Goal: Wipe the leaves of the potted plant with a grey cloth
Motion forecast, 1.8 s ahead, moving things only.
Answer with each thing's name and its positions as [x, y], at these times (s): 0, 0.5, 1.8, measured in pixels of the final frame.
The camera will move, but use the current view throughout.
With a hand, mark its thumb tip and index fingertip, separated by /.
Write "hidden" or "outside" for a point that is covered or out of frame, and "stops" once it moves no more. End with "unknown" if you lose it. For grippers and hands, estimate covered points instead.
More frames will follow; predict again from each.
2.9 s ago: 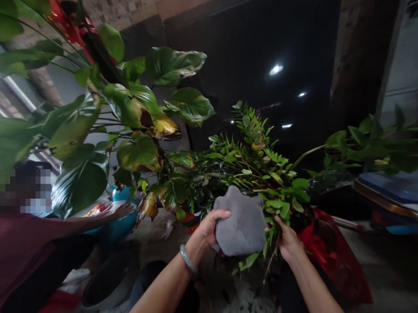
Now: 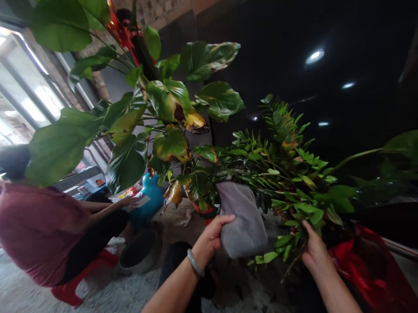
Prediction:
grey cloth with yellow underside: [241, 220] [255, 198] [276, 237]
left hand: [235, 219]/[236, 219] [247, 200]/[250, 200] [271, 229]/[272, 226]

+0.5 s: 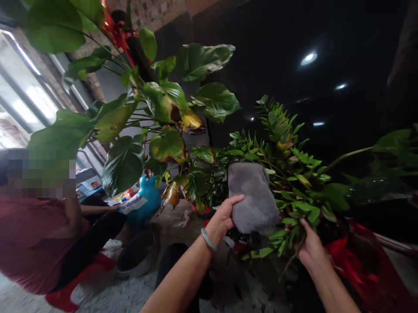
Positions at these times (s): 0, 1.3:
grey cloth with yellow underside: [251, 197] [272, 236]
left hand: [244, 200]/[246, 199] [267, 228]/[269, 225]

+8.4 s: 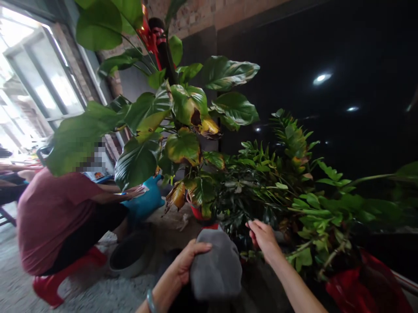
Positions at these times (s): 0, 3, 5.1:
grey cloth with yellow underside: [216, 265] [245, 225] hidden
left hand: [212, 244]/[211, 238] [237, 230]/[238, 230] [265, 248]/[279, 247]
right hand: [246, 218]/[247, 228] [249, 242]/[249, 245] unknown

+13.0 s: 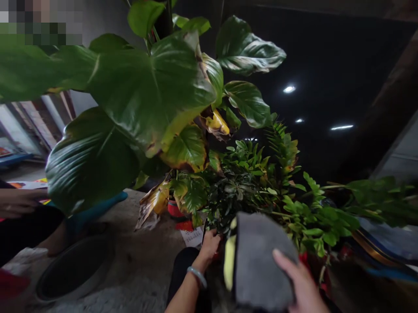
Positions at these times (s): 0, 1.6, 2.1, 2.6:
grey cloth with yellow underside: [260, 261] [274, 256] [240, 282] [256, 271]
right hand: [274, 250]/[270, 246] [278, 253]/[276, 249] [248, 275]/[245, 266] [269, 256]/[266, 250]

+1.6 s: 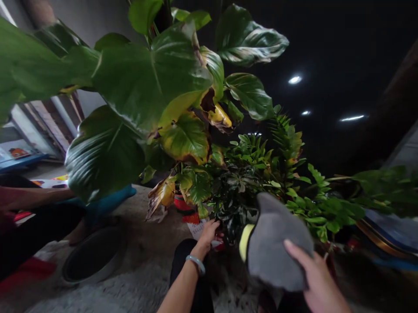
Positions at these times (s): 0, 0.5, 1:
grey cloth with yellow underside: [277, 243] [244, 267] [259, 257]
right hand: [280, 240]/[279, 237] [251, 260]/[249, 253] [271, 242]/[269, 238]

